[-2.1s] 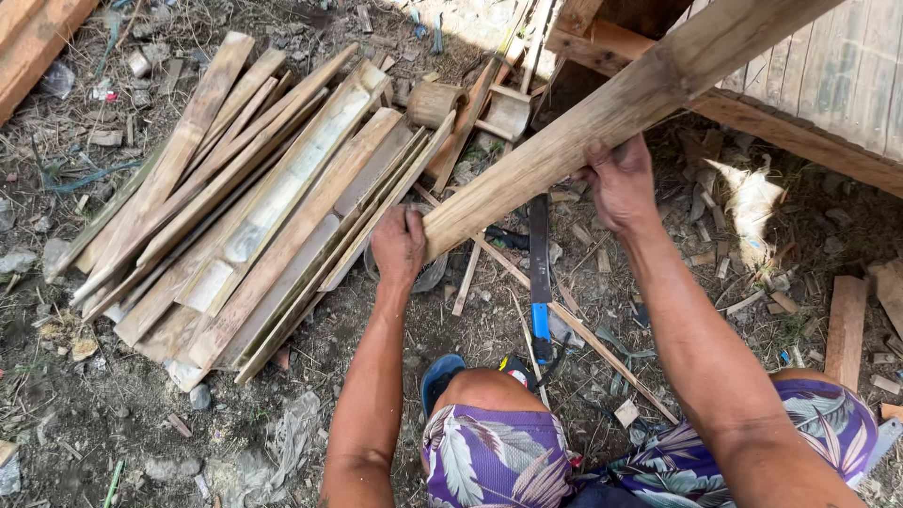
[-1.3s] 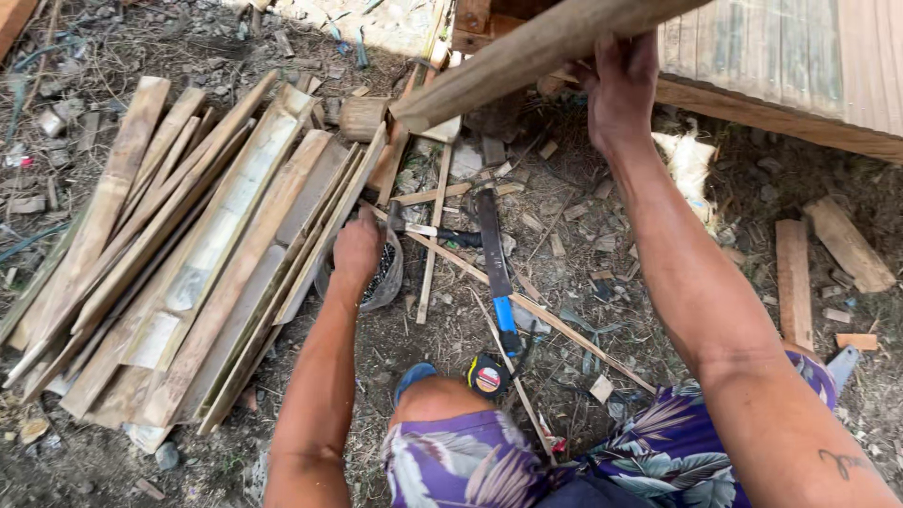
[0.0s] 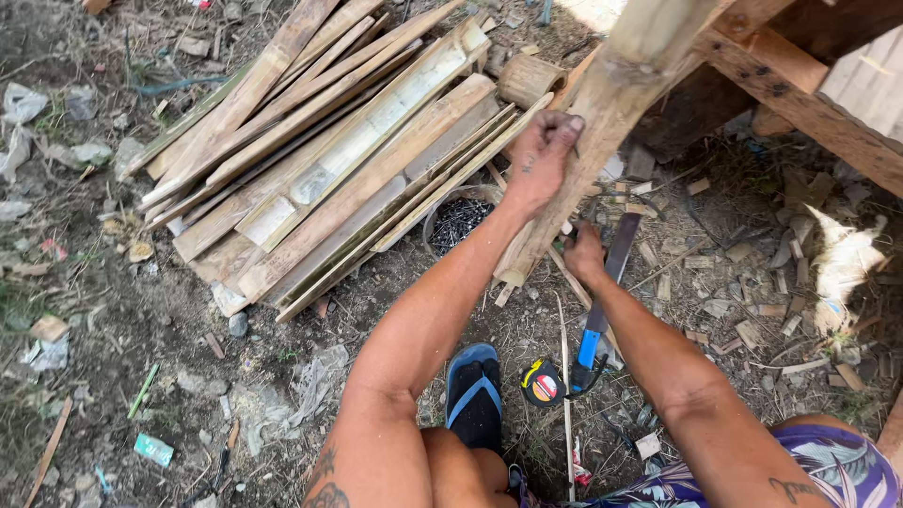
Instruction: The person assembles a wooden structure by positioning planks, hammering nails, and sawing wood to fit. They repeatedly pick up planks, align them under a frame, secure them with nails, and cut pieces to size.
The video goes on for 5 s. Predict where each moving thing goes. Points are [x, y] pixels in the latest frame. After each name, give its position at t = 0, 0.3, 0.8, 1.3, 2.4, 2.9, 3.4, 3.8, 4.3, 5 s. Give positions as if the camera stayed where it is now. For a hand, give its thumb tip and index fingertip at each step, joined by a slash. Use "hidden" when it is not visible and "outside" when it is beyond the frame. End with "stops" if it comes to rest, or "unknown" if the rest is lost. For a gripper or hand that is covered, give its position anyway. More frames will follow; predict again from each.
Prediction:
long tan bamboo slat: [621, 85] [692, 76] [831, 100] [804, 69] [840, 76] [829, 82] [840, 84] [842, 88] [817, 80] [820, 77]
claw hammer with black grip: [567, 229] [740, 219] outside outside outside outside outside outside outside outside
left hand: [575, 126]/[571, 127] [616, 136]/[606, 145] [724, 79]/[710, 82] [608, 123]/[602, 122] [640, 101]/[629, 105] [664, 99]/[651, 101] [679, 103]/[667, 106] [679, 103]/[666, 110] [657, 102]/[646, 104] [650, 102]/[639, 105]
right hand: [561, 232]/[572, 219] [703, 191]/[693, 178] [893, 120]/[878, 122] outside outside outside outside outside outside outside

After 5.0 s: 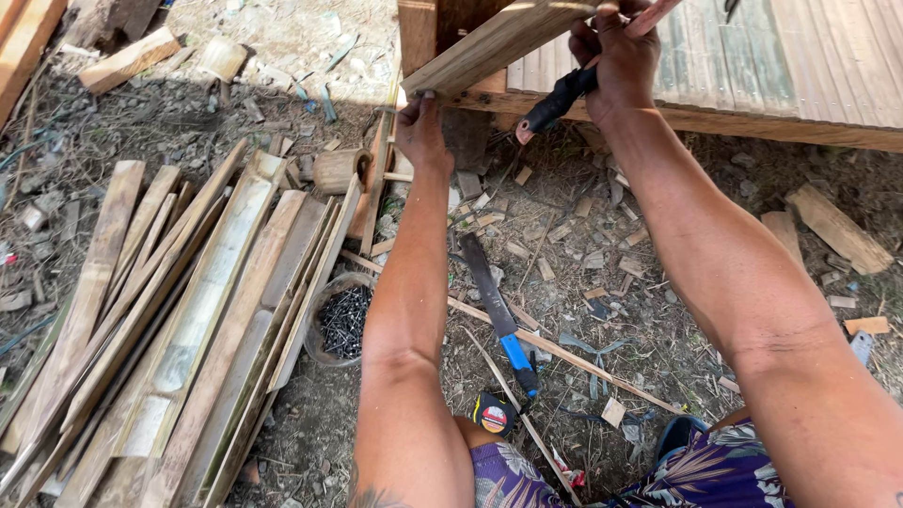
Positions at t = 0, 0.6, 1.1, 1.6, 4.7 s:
long tan bamboo slat: [515, 31] [526, 26] outside hidden [498, 7]
claw hammer with black grip: [618, 42] [621, 44] [557, 96] [769, 94] hidden
left hand: [425, 98]/[420, 104] [412, 109]/[413, 110] outside unknown
right hand: [606, 7]/[609, 1] [602, 14]/[610, 11] [615, 27]/[607, 29] [774, 98]/[743, 108] outside

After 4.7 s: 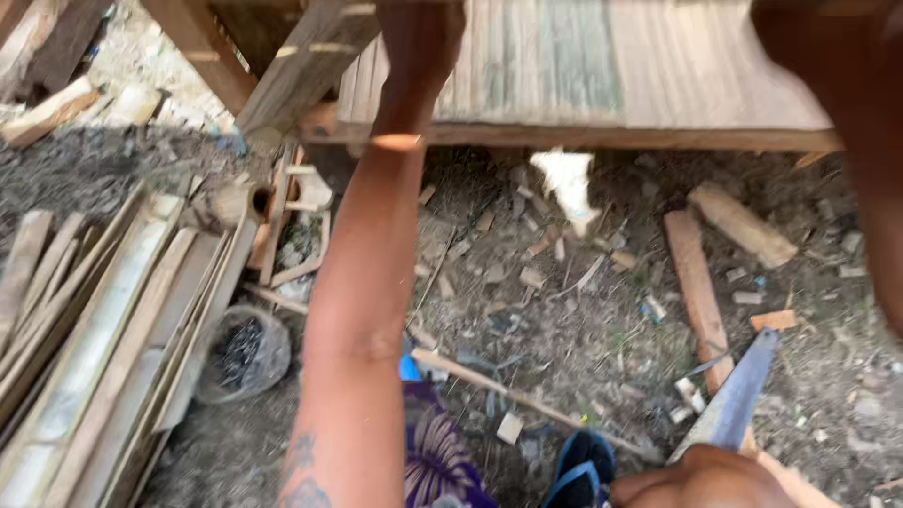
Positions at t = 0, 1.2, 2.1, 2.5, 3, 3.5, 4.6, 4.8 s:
long tan bamboo slat: [310, 59] [302, 90] [258, 120] hidden hidden hidden [349, 116] hidden
claw hammer with black grip: hidden hidden [508, 135] [411, 247] [386, 248] [388, 244] [407, 206] [398, 164]
left hand: outside [437, 17]/[435, 25] [352, 109]/[340, 95] [281, 302]/[282, 299] [291, 331]/[287, 324] [270, 271]/[263, 262] [343, 134]/[325, 123] [337, 142]/[322, 127]
right hand: [763, 30]/[760, 21] [758, 26]/[749, 32] [543, 159]/[550, 155] [436, 262]/[462, 252] [411, 261]/[434, 258] [409, 257]/[432, 256] [430, 188]/[452, 163] [435, 186]/[462, 160]

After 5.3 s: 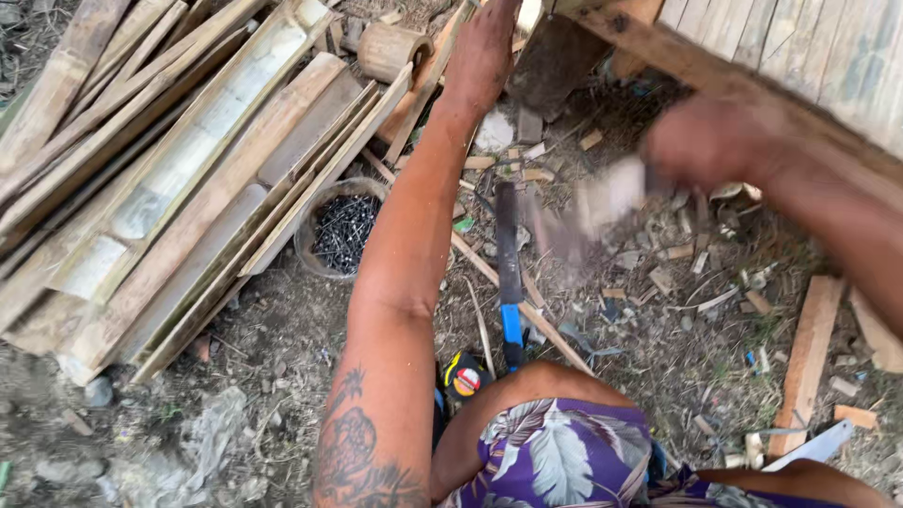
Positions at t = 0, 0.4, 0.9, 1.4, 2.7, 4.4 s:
claw hammer with black grip: [628, 186] [629, 65] [601, 127] [533, 170] [487, 244] [487, 244]
grayish split bamboo slat: [240, 209] [240, 209] [240, 209] [240, 209] [103, 136] [771, 38]
left hand: [497, 28]/outside [497, 33]/outside [488, 42]/[502, 3] [446, 53]/[456, 17] [179, 128]/[184, 113] [586, 42]/[568, 46]
right hand: [632, 153]/[667, 142] [640, 130]/[670, 123] [625, 144]/[660, 134] [553, 183]/[580, 174] [376, 186]/[376, 181] [782, 40]/[785, 34]

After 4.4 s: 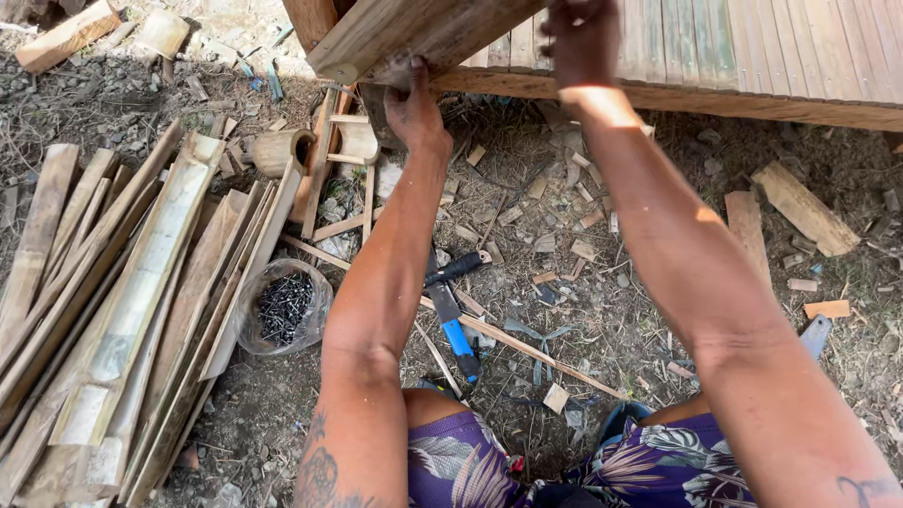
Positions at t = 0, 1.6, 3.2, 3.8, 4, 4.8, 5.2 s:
claw hammer with black grip: [440, 275] [440, 275] [440, 275] [536, 200] [707, 77] [734, 82] [855, 84]
grayish split bamboo slat: [466, 25] [414, 65] hidden outside outside [823, 15] [816, 13]
left hand: [414, 65]/[409, 72] [299, 257]/[290, 258] unknown
right hand: outside outside [503, 80]/[494, 78] [543, 227]/[546, 212] [699, 111]/[681, 108] [753, 61]/[714, 80] [879, 75]/[825, 59]

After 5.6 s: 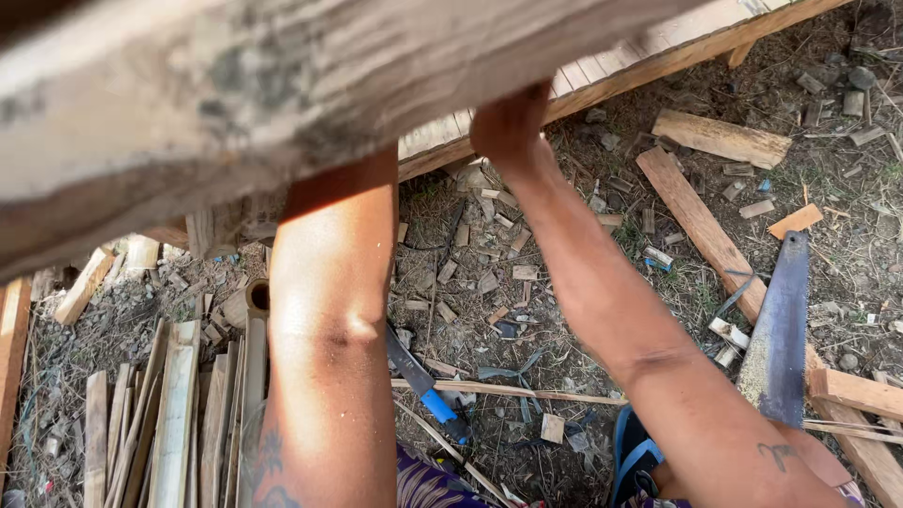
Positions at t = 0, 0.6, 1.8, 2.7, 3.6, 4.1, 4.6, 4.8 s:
claw hammer with black grip: [490, 64] [474, 59] [686, 113] outside hidden hidden [696, 39] hidden
grayish split bamboo slat: [262, 214] [273, 157] hidden [279, 149] [279, 167] hidden hidden hidden
left hand: [382, 33]/outside [348, 48]/outside [331, 91]/[337, 39] [339, 88]/[347, 48] [358, 92]/[323, 68] [355, 87]/[315, 58] [362, 109]/[331, 83] [360, 103]/[331, 79]
right hand: [489, 18]/[476, 67] [484, 39]/[468, 79] [533, 41]/[513, 64] outside/[487, 8] outside outside outside outside/[481, 3]

